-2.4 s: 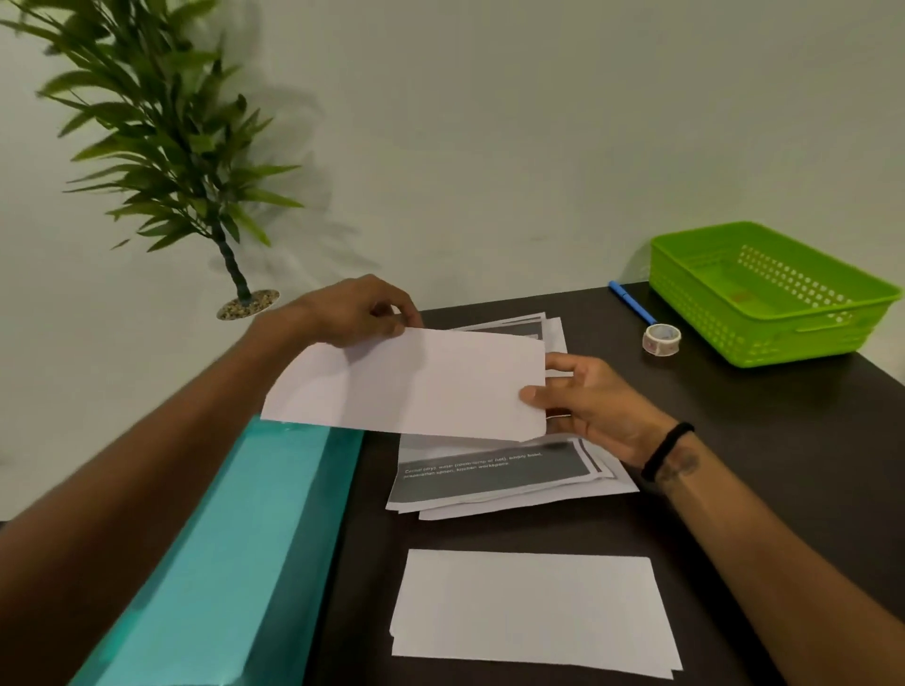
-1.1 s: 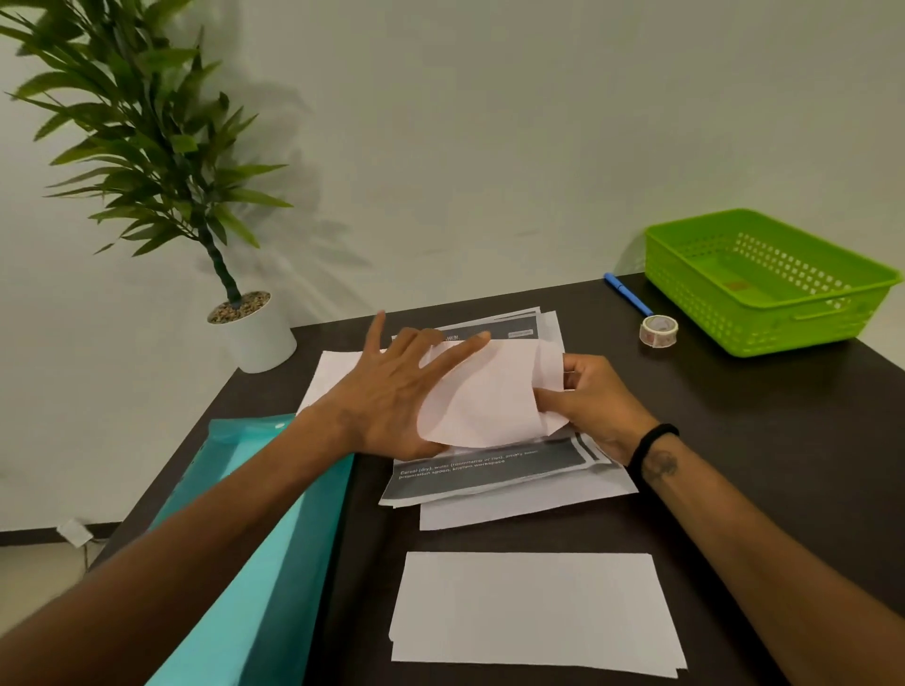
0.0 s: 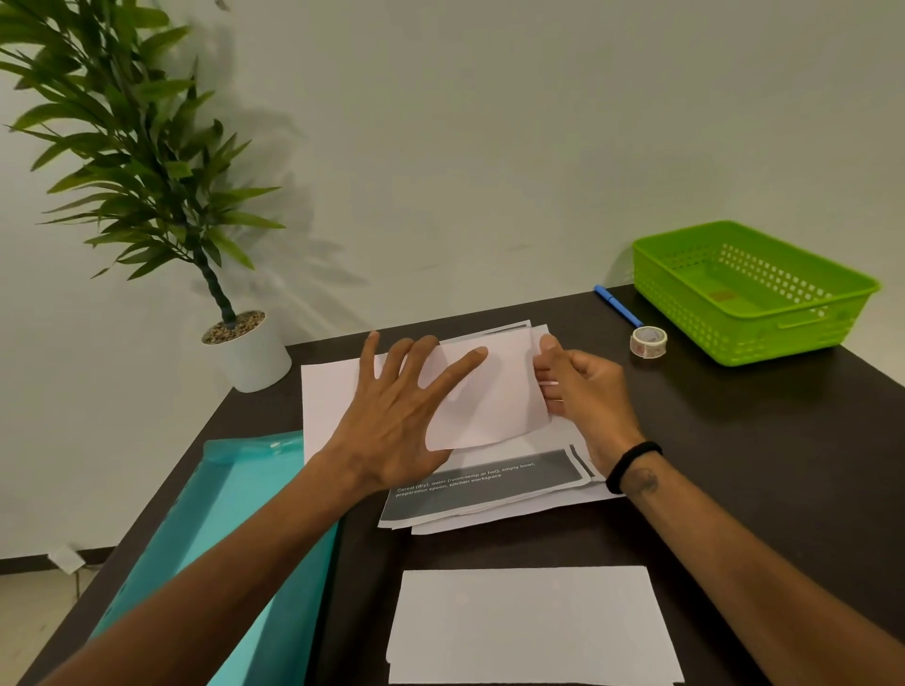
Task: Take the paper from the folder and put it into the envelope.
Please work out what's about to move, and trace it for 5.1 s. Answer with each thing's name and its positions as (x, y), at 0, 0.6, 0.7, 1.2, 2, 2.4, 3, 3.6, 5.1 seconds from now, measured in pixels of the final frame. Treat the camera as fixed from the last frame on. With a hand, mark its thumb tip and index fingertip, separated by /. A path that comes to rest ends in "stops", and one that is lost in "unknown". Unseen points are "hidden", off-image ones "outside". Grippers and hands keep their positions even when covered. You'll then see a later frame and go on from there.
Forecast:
white envelope: (424, 399) (438, 403) (444, 398) (443, 401) (466, 396) (465, 402) (436, 403) (376, 433) (235, 491)
folded white paper: (530, 627) (530, 627) (530, 627) (530, 627) (530, 627) (530, 627) (530, 627) (530, 627) (605, 459)
left hand: (459, 451)/(477, 349) (474, 464)/(481, 353) (469, 466)/(468, 344) (460, 457)/(468, 343) (479, 452)/(504, 351) (490, 463)/(512, 357) (472, 453)/(485, 350) (414, 487)/(412, 364) (302, 558)/(270, 409)
right hand: (542, 340)/(534, 363) (510, 388)/(501, 363) (514, 393)/(498, 364) (513, 396)/(496, 360) (528, 418)/(485, 367) (530, 422)/(488, 369) (505, 395)/(488, 372) (542, 360)/(544, 366) (703, 519)/(707, 476)

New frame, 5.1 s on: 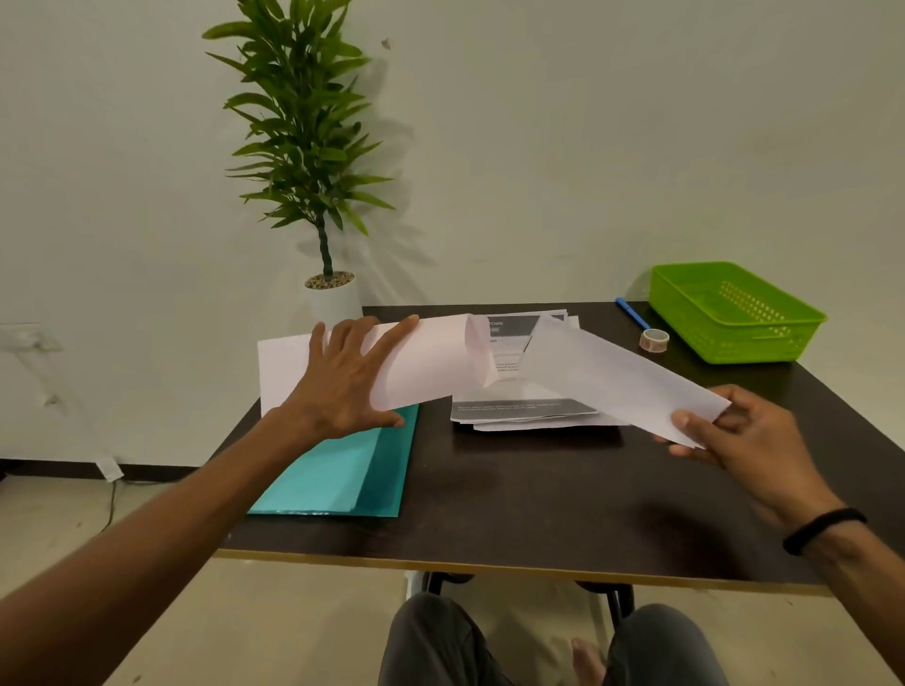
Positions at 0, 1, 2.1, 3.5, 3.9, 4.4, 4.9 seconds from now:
white envelope: (375, 368) (441, 375) (482, 374) (498, 379) (560, 452) (549, 435) (561, 444)
folded white paper: (619, 380) (566, 379) (600, 363) hidden hidden hidden hidden
left hand: (407, 421)/(405, 319) (474, 429)/(480, 321) (523, 425)/(521, 320) (564, 423)/(530, 319) (544, 362)/(511, 345) (512, 339)/(512, 328) (505, 352)/(516, 349)
right hand: (675, 419)/(682, 400) (639, 389)/(659, 374) (606, 373)/(614, 361) (593, 359)/(605, 353) (583, 370)/(603, 343) (558, 356)/(558, 329) (547, 360)/(538, 352)

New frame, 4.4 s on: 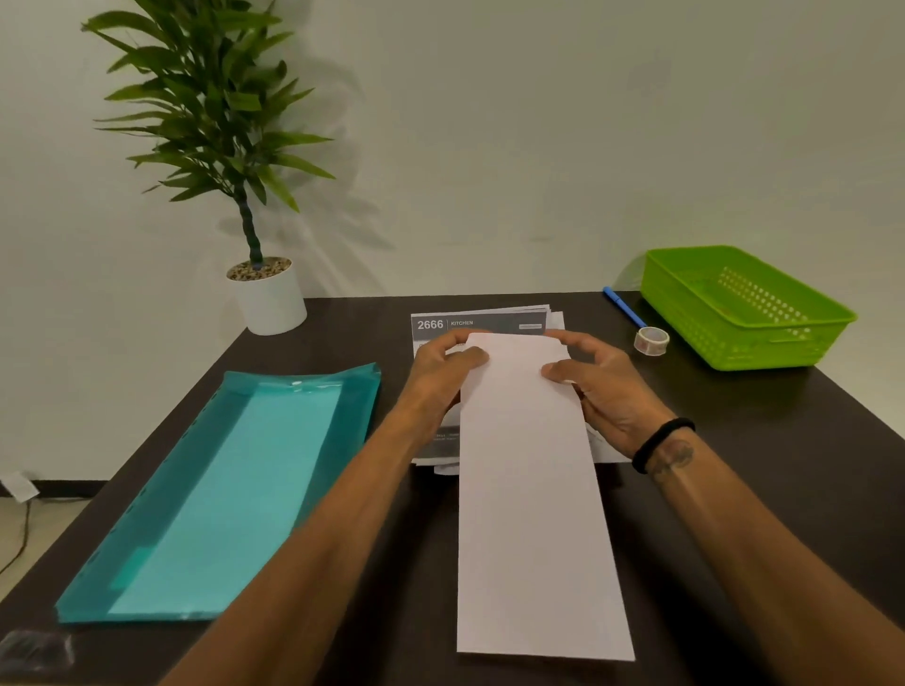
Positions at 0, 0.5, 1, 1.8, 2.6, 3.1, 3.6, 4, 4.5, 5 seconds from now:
white envelope: (532, 474) (545, 480) (539, 481) (520, 472) (511, 469) (509, 466) (510, 465) (512, 468) (509, 469) (511, 435)
left hand: (484, 348)/(483, 335) (475, 361)/(489, 359) (476, 352)/(485, 361) (494, 356)/(478, 332) (490, 353)/(471, 326) (466, 349)/(466, 327) (487, 350)/(467, 322) (494, 353)/(474, 319) (464, 356)/(469, 323) (431, 343)/(429, 312)
right hand: (542, 372)/(542, 336) (527, 370)/(516, 361) (533, 360)/(525, 358) (516, 359)/(523, 336) (512, 355)/(532, 327) (528, 352)/(532, 328) (510, 350)/(531, 327) (510, 358)/(527, 329) (546, 357)/(531, 331) (516, 342)/(522, 330)

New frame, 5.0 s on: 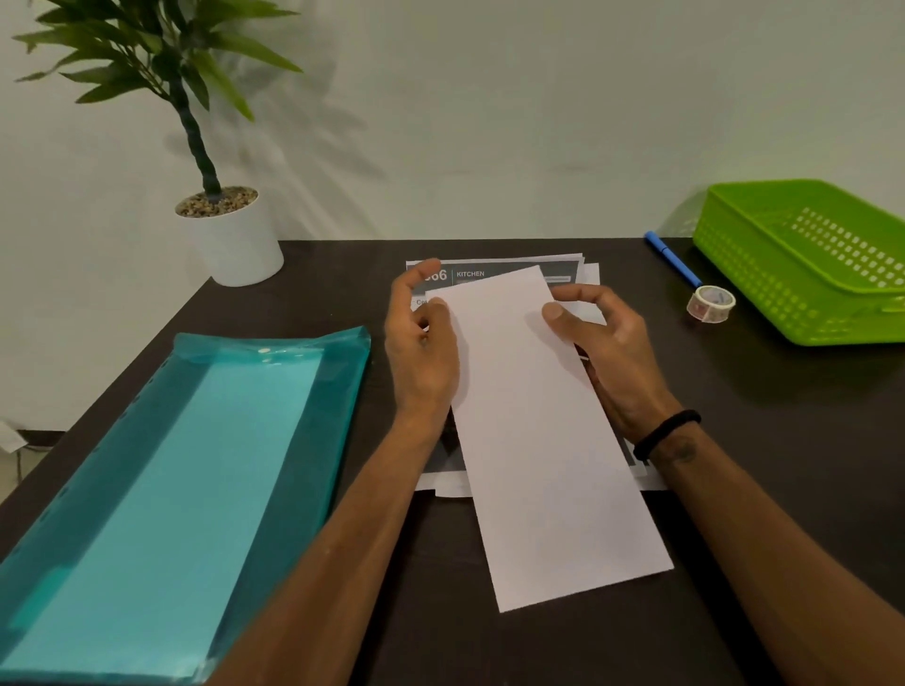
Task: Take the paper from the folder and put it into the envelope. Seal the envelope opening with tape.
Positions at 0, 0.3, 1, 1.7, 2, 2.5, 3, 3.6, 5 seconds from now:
white envelope: (534, 429) (511, 371) (559, 512) (580, 652) (587, 617) (584, 605) stops
left hand: (433, 305)/(430, 264) (384, 290)/(374, 251) (389, 461)/(390, 443) (527, 635)/(545, 557) (570, 616)/(574, 520) (552, 607)/(500, 494) (503, 609)/(420, 503) (461, 667)/(408, 547) (568, 342)/(549, 348)
right hand: (548, 308)/(554, 290) (540, 341)/(543, 310) (679, 541)/(641, 522) outside/(614, 664) (585, 643)/(562, 535) outside/(619, 508) (671, 634)/(707, 519) (736, 639)/(737, 561) (694, 309)/(759, 277)

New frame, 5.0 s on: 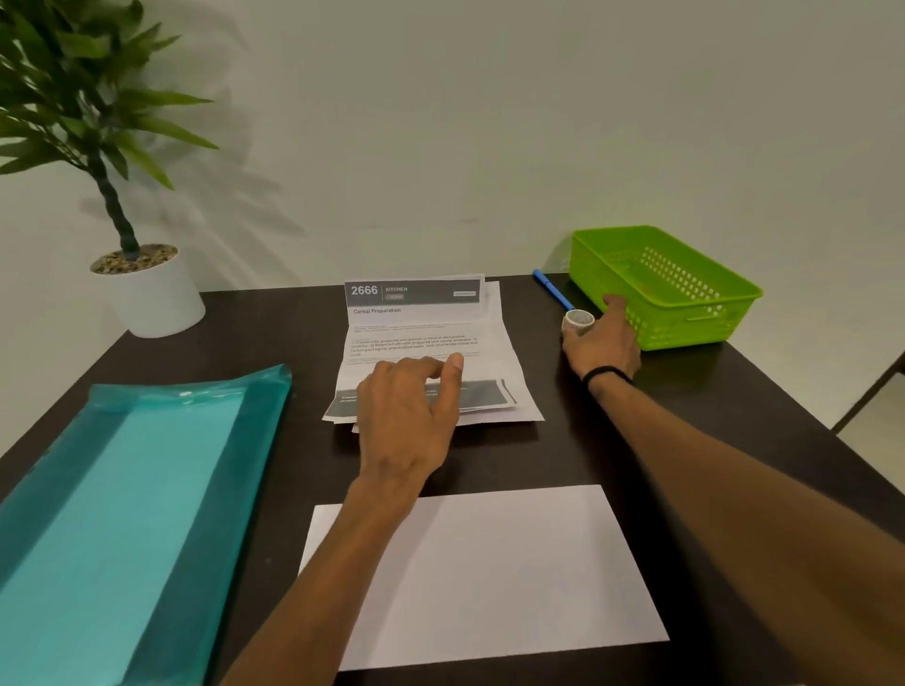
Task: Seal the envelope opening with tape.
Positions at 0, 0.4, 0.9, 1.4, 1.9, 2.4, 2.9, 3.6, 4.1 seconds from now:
small roll of patterned tape: (578, 324) (569, 324) (507, 352) (482, 370) (470, 370) (480, 370) (474, 370) (473, 374) (469, 381)
left hand: (453, 358)/(444, 367) (480, 382)/(474, 370) (514, 381)/(481, 329) (498, 384)/(479, 336) (480, 388)/(467, 340) (493, 386)/(470, 341) (493, 377)/(469, 352) (497, 382)/(465, 355) (496, 394)/(463, 368)
right hand: (565, 328)/(608, 300) (546, 328)/(575, 309) (520, 352)/(510, 358) (503, 365)/(505, 339) (493, 378)/(494, 362) (505, 369)/(507, 364) (509, 362)/(513, 360) (498, 365)/(511, 341) (494, 380)/(483, 358)

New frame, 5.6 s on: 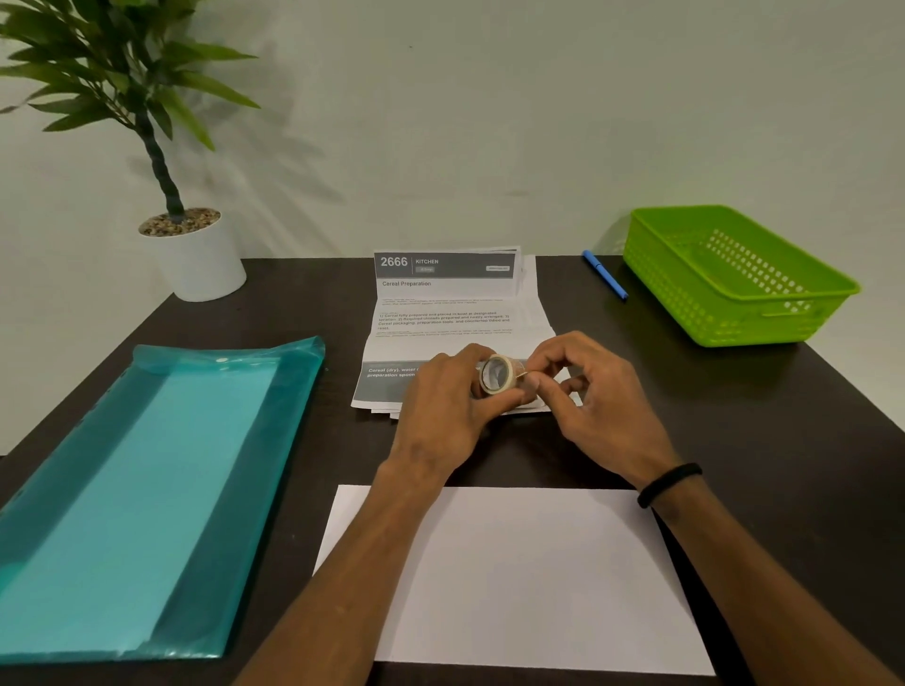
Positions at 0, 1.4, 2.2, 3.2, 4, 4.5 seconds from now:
small roll of patterned tape: (499, 375) (583, 434) stops
small piece of patterned tape: hidden (586, 356) (606, 479) (641, 510) stops
left hand: (535, 386)/(497, 357) (591, 406)/(560, 369) (597, 470)/(565, 441) (635, 555)/(638, 495) (634, 559)/(635, 509) (639, 564)/(636, 517)
right hand: (528, 377)/(533, 372) (637, 315)/(613, 329) (613, 485)/(620, 411) (646, 485)/(643, 463) (642, 486)/(641, 466) (637, 491)/(639, 467)

